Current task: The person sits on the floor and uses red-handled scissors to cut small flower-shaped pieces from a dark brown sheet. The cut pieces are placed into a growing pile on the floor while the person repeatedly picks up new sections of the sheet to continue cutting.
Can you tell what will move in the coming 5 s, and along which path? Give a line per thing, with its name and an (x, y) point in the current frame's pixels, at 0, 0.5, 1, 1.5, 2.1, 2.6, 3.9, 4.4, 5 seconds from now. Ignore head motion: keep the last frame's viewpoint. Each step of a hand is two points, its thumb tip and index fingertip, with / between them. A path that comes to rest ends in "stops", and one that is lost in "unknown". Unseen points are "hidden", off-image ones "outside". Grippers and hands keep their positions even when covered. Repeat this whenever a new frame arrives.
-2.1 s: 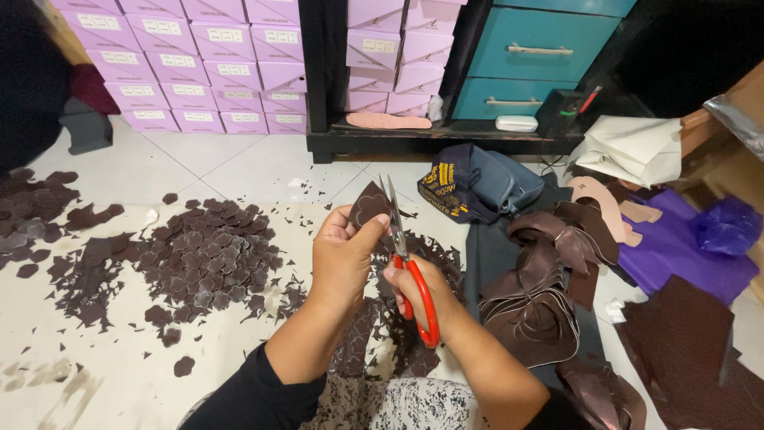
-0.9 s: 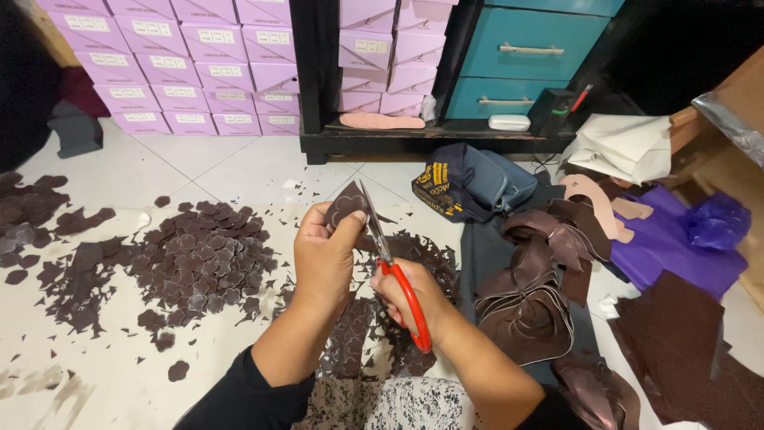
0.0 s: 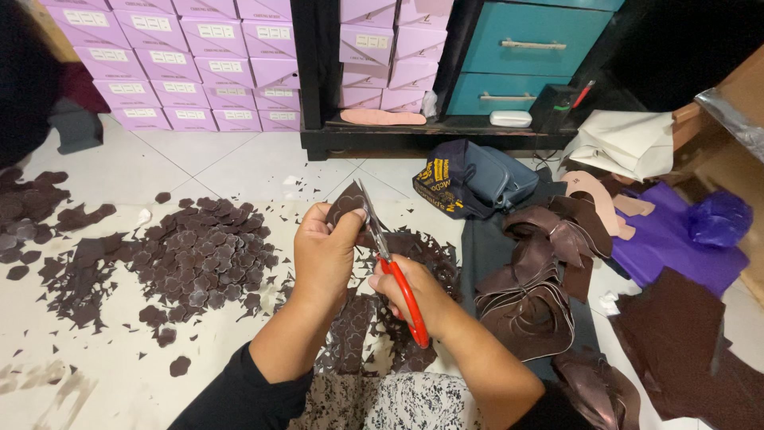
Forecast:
small dark brown piece with flower outline: (347, 205) (346, 204) (350, 204) (356, 204) (362, 205) (365, 206) (344, 198) (346, 201) (341, 193)
left hand: (359, 210)/(351, 213) (355, 210)/(350, 207) (359, 211)/(353, 209) (361, 210)/(359, 212) (367, 211)/(364, 215) (369, 211)/(368, 216) (357, 202)/(354, 199) (358, 206)/(358, 206) (348, 200)/(346, 196)
right hand: (374, 278)/(381, 284) (378, 276)/(384, 283) (376, 278)/(384, 284) (379, 273)/(384, 279) (376, 265)/(377, 272) (380, 264)/(379, 272) (378, 266)/(383, 280) (374, 271)/(377, 279) (372, 271)/(378, 281)

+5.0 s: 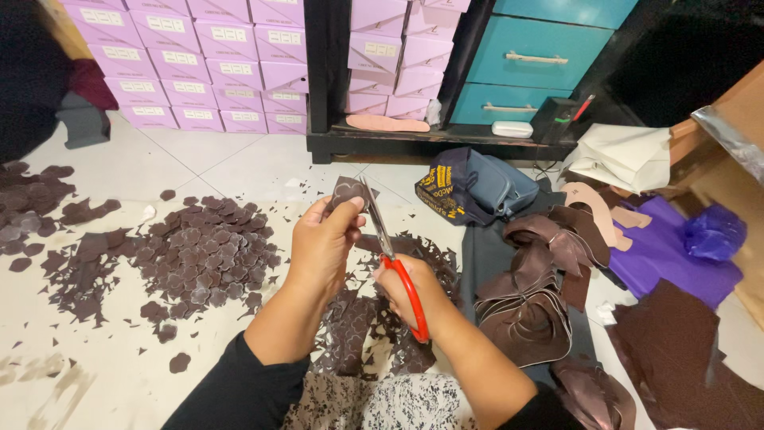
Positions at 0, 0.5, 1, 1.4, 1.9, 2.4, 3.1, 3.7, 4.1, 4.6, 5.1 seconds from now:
small dark brown piece with flower outline: (350, 195) (350, 197) (355, 200) (359, 204) (366, 206) (368, 207) (362, 206) (360, 205) (361, 206) (357, 203) (355, 203)
left hand: (356, 202)/(354, 198) (359, 205)/(354, 197) (366, 210)/(359, 205) (366, 211)/(364, 209) (370, 210)/(366, 212) (372, 211)/(367, 213) (369, 210)/(363, 209) stops

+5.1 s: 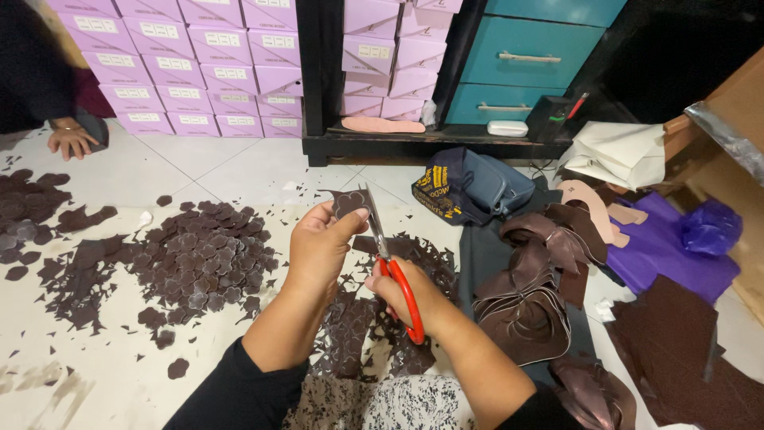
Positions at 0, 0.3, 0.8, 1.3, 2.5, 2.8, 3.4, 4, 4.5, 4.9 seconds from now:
left hand: (363, 213)/(356, 207) (365, 211)/(358, 205) (354, 203)/(349, 199) (356, 206)/(350, 200) (366, 209)/(356, 218) (363, 207)/(357, 212) (355, 205)/(358, 206) (349, 200)/(351, 199) (347, 207)/(348, 200) (359, 213)/(359, 200)
right hand: (370, 279)/(380, 288) (374, 273)/(384, 281) (376, 269)/(382, 280) (378, 272)/(384, 283) (382, 267)/(382, 277) (381, 267)/(380, 277) (377, 272)/(385, 283) (379, 269)/(385, 282) (371, 278)/(383, 287) (368, 279)/(377, 288)

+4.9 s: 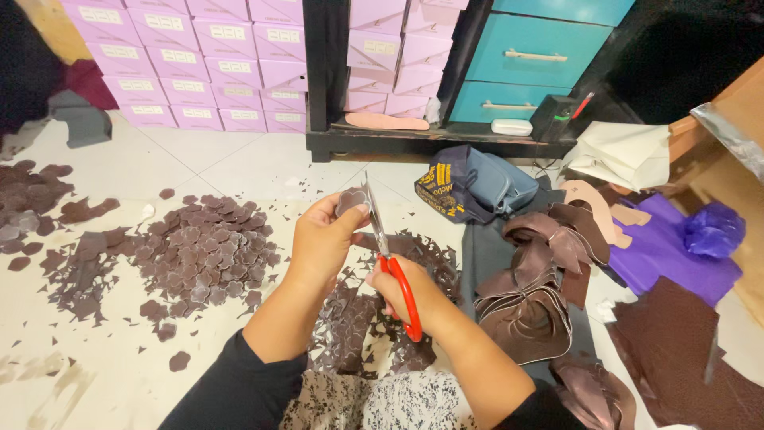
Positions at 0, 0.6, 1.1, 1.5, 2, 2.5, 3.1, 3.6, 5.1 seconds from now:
left hand: (363, 209)/(363, 196) (356, 203)/(350, 177) (358, 212)/(331, 169) (357, 211)/(328, 169) (357, 212)/(328, 168) (356, 212)/(332, 167) (349, 203)/(324, 167) (358, 206)/(336, 176) (366, 206)/(365, 209)

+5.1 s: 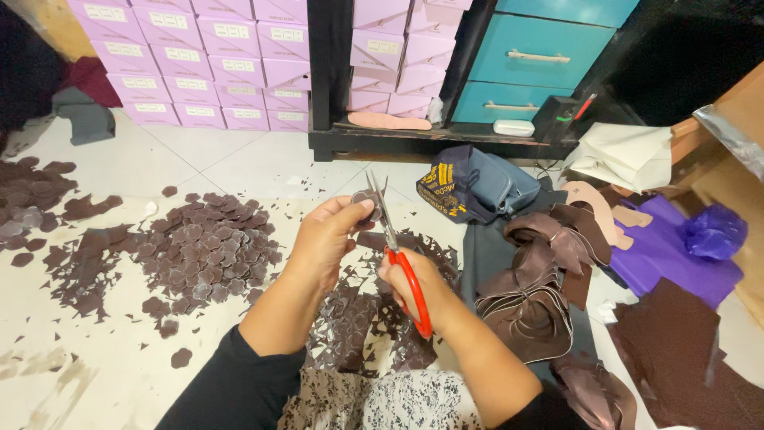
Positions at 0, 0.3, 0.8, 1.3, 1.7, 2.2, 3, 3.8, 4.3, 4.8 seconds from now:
small dark brown piece with flower outline: (366, 204) (369, 207) (367, 204) (364, 205) (361, 203) (352, 201) (349, 205) (339, 200) (352, 192) (356, 199)
left hand: (369, 204)/(368, 208) (369, 206)/(369, 209) (370, 203)/(370, 203) (368, 202)/(371, 204) (365, 201)/(367, 203) (357, 199)/(358, 199) (361, 205)/(362, 205) (355, 205)/(341, 186) (361, 200)/(363, 207) (362, 206)/(364, 217)

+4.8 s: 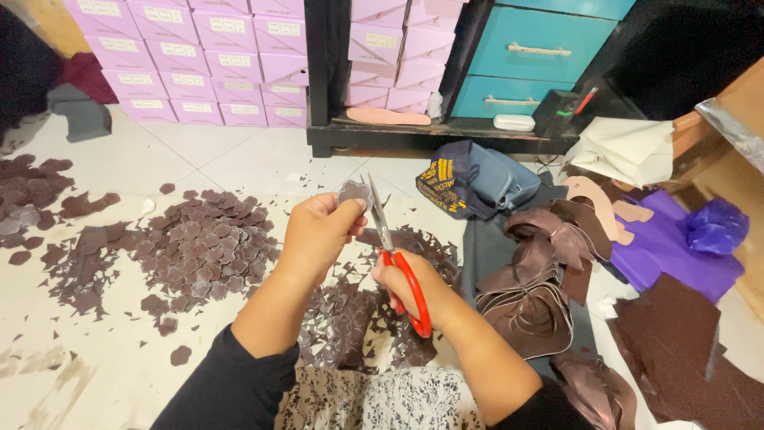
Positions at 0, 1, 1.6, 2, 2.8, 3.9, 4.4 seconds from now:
small dark brown piece with flower outline: (355, 195) (353, 196) (348, 193) (344, 194) (368, 201) stops

